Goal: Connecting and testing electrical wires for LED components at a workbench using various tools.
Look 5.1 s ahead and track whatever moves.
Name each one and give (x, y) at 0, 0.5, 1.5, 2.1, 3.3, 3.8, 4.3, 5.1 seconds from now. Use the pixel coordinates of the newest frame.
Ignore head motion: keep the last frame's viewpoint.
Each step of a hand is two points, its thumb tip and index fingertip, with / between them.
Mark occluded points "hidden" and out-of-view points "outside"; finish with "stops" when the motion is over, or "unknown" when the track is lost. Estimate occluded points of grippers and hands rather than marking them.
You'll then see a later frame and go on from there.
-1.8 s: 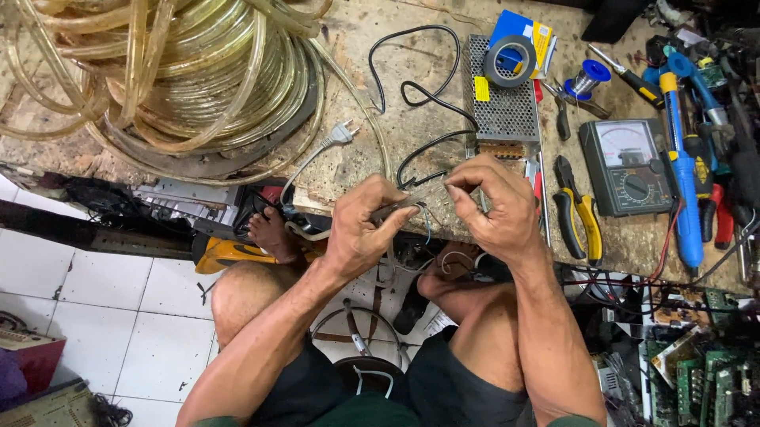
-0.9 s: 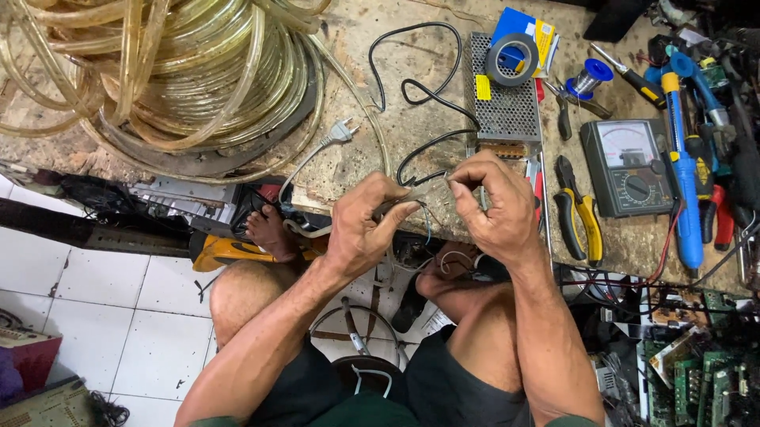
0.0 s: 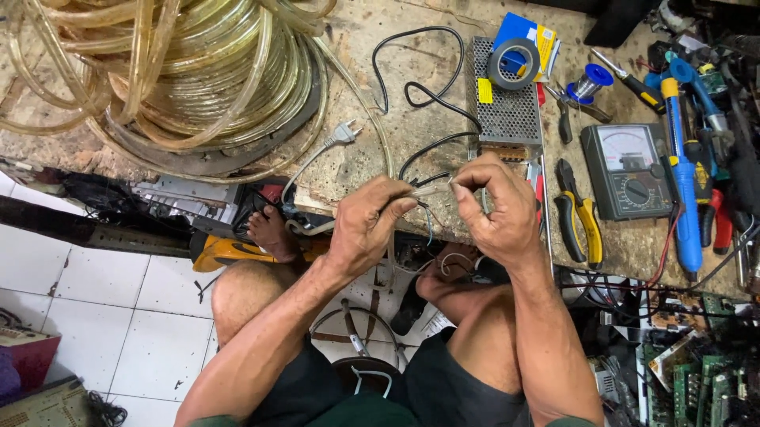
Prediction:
clear LED rope light end: (418, 193) (424, 195) (400, 220) (391, 221) (391, 193) (397, 197) (422, 198) (408, 197)
left hand: (410, 199)/(415, 195) (409, 201)/(419, 205) (386, 196)/(393, 223) (382, 180)/(387, 219) (390, 188)/(392, 202) (404, 198)/(412, 190) (425, 206)/(430, 206) (408, 200)/(424, 190)
right hand: (459, 184)/(456, 184) (456, 190)/(455, 189) (417, 250)/(421, 236) (394, 256)/(400, 246) (472, 184)/(470, 178) (464, 231)/(459, 217) (452, 207)/(452, 209) (568, 214)/(584, 216)

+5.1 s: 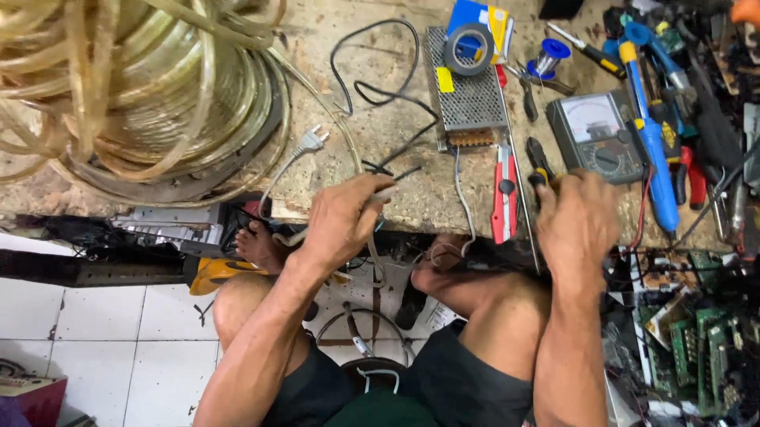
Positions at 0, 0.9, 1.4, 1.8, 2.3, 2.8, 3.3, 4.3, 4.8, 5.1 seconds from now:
clear LED rope light end: (380, 196) (359, 185) (366, 187) stops
yellow and black cutting pliers: (545, 180) (426, 211) stops
left hand: (380, 198)/(395, 187) (374, 181)/(382, 177) (381, 189)/(384, 183) (380, 189)/(384, 182) (382, 187)/(389, 184) (377, 188)/(389, 187) (378, 189)/(390, 188) (379, 194)/(383, 191) stops
right hand: (541, 191)/(557, 190) (417, 227)/(430, 227) (414, 224)/(430, 231) (416, 225)/(432, 233) (419, 225)/(437, 234) (422, 228)/(441, 230) (432, 230)/(445, 231) (421, 225)/(438, 225) stops

